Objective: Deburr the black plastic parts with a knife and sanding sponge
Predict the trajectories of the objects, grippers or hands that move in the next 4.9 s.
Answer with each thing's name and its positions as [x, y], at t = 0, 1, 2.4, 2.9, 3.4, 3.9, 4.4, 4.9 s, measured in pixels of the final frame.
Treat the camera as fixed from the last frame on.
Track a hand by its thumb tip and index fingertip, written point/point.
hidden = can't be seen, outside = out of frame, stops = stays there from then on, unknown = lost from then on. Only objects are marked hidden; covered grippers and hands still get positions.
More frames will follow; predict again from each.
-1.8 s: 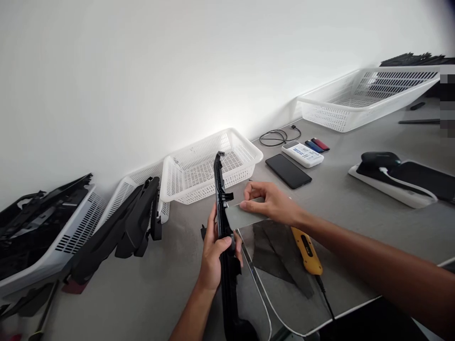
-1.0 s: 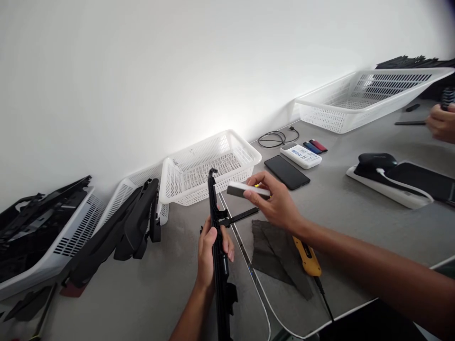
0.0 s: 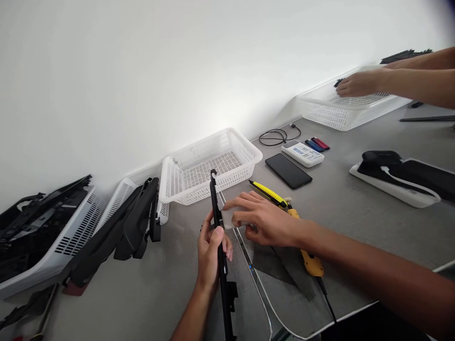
long black plastic part: [222, 256] [231, 257] [231, 261] [231, 262] [229, 261] [232, 264] [230, 260] [226, 261]
white and gray sanding sponge: [235, 218] [239, 200] [232, 210] [226, 220] [239, 210] [230, 223] [235, 200] [237, 225]
left hand: [221, 224]/[217, 208] [225, 230]/[232, 214] [230, 230]/[230, 221] [232, 230]/[233, 228] [231, 231]/[231, 224] [235, 233]/[238, 236] [229, 230]/[235, 225] [212, 222]/[211, 206]
right hand: [249, 222]/[237, 228] [244, 214]/[237, 212] [239, 221]/[222, 221] [238, 223]/[220, 224] [240, 208]/[227, 208] [234, 215]/[235, 212] [236, 199]/[238, 197] [240, 217]/[238, 215]

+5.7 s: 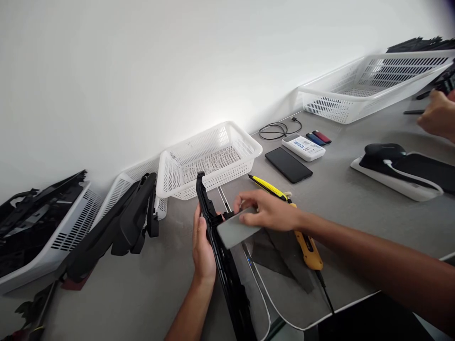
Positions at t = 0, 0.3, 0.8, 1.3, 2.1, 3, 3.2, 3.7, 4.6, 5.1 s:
long black plastic part: [223, 258] [228, 260] [229, 261] [233, 263] [232, 261] [228, 268] stops
white and gray sanding sponge: [238, 227] [230, 192] [240, 209] [249, 186] [239, 190] [231, 211] [240, 208] [240, 208] [241, 198] [248, 184]
left hand: [203, 215]/[204, 203] [217, 217]/[224, 210] [226, 220]/[225, 207] [233, 223]/[232, 206] [231, 223]/[232, 210] [230, 226]/[234, 216] [231, 226]/[236, 213] [227, 227]/[227, 211] [230, 229]/[231, 211] [229, 227]/[224, 200]
right hand: [241, 221]/[238, 216] [239, 200]/[230, 191] [244, 199]/[231, 199] [255, 183]/[238, 165] [238, 194]/[241, 191] [236, 208]/[239, 209] [237, 206]/[241, 209] [239, 207]/[243, 207] [241, 195]/[248, 196] [245, 193]/[251, 190]

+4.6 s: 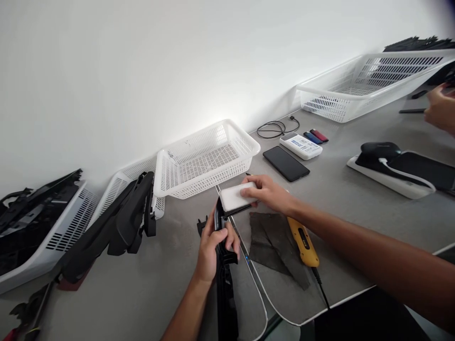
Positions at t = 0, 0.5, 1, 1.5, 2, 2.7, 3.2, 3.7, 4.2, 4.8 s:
long black plastic part: [224, 268] [224, 268] [235, 269] [230, 272] [236, 273] [225, 253] [224, 253] [223, 253] [219, 254] [223, 253]
white and gray sanding sponge: [238, 197] [245, 183] [234, 203] [231, 209] [236, 196] [237, 190] [235, 191] [236, 202] [235, 212] [230, 214]
left hand: [227, 228]/[229, 210] [226, 226]/[221, 199] [236, 231]/[234, 220] [231, 229]/[226, 221] [245, 237]/[243, 219] [232, 230]/[229, 207] [232, 234]/[231, 211] [230, 232]/[230, 214] [222, 227]/[211, 197] [223, 223]/[216, 199]
right hand: [238, 194]/[245, 195] [242, 192]/[248, 189] [243, 216]/[216, 198] [240, 223]/[212, 213] [242, 205]/[222, 199] [243, 202]/[221, 198] [240, 204]/[220, 199] [243, 210]/[223, 206] [245, 219]/[226, 216] [240, 221]/[219, 217]

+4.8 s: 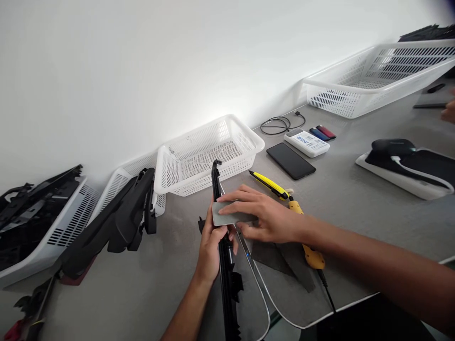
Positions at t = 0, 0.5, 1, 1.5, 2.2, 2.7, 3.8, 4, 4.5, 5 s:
long black plastic part: [225, 252] [223, 252] [232, 249] [239, 241] [239, 238] [236, 237] [230, 184] [229, 187] [222, 186] [214, 179]
white and gray sanding sponge: [232, 212] [238, 201] [241, 206] [245, 195] [240, 198] [236, 205] [243, 191] [243, 192] [238, 199] [240, 196]
left hand: [225, 222]/[217, 197] [223, 220]/[212, 194] [227, 219]/[217, 198] [248, 228]/[252, 226] [247, 228]/[251, 229] [245, 227]/[247, 228] [239, 222]/[239, 222] [239, 223]/[240, 224] [234, 221]/[234, 217] [231, 221]/[227, 217]
right hand: [243, 220]/[221, 216] [246, 209]/[228, 205] [232, 204]/[232, 198] [235, 191]/[240, 190] [235, 189]/[240, 179] [231, 205]/[231, 175] [234, 194]/[245, 196] [239, 191]/[248, 191] [235, 198]/[242, 197] [235, 198]/[244, 201]

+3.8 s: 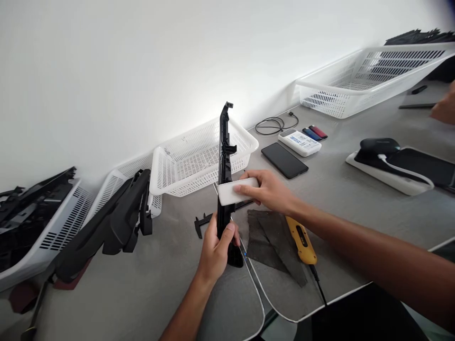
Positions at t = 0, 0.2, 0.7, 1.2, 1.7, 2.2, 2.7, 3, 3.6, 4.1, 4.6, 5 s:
long black plastic part: [225, 185] [224, 188] [217, 186] [209, 180] [207, 166] [213, 169] [202, 175] [207, 185] [209, 181] [220, 189] [214, 171] [220, 167]
white and gray sanding sponge: [237, 191] [238, 192] [233, 199] [234, 196] [230, 206] [236, 198] [238, 186] [209, 205] [227, 199] [226, 218] [228, 205] [233, 199]
left hand: [234, 221]/[234, 221] [234, 223]/[235, 224] [229, 221]/[229, 217] [226, 221]/[222, 218] [228, 222]/[222, 210] [217, 219]/[211, 200] [208, 215]/[212, 209] [204, 214]/[220, 220] [207, 214]/[216, 209] [199, 214]/[218, 206] [234, 220]/[231, 202] [232, 218]/[229, 203]
right hand: [229, 194]/[239, 196] [233, 191]/[242, 191] [229, 198]/[236, 197] [229, 198]/[239, 201] [230, 202]/[236, 204] [231, 197]/[240, 200] [237, 185]/[239, 188] [229, 213]/[210, 203] [237, 204]/[220, 196] [226, 224]/[219, 229] [227, 197]/[240, 207] [229, 194]/[244, 203]

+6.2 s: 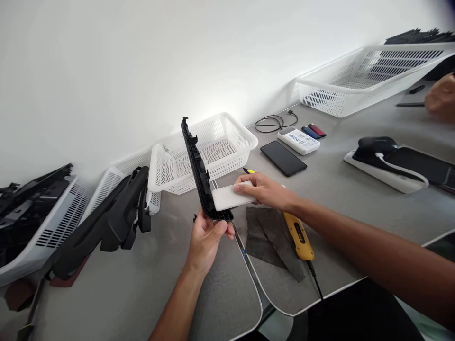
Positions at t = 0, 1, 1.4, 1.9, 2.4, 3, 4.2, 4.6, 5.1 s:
long black plastic part: [199, 172] [214, 163] [217, 163] [215, 166] [210, 169] [198, 174] [203, 178] [217, 181] [226, 186]
left hand: [229, 219]/[221, 207] [213, 211]/[212, 207] [218, 213]/[214, 201] [222, 211]/[225, 207] [226, 214]/[224, 209] [230, 213]/[225, 208] [235, 216]/[230, 209] [239, 220]/[232, 211] [231, 222]/[230, 211]
right hand: [231, 188]/[240, 195] [240, 207]/[232, 206] [239, 203]/[233, 197] [245, 203]/[239, 199] [246, 195]/[238, 188] [231, 193]/[237, 191] [234, 190]/[238, 187] [233, 188]/[238, 188] [231, 185]/[238, 190]

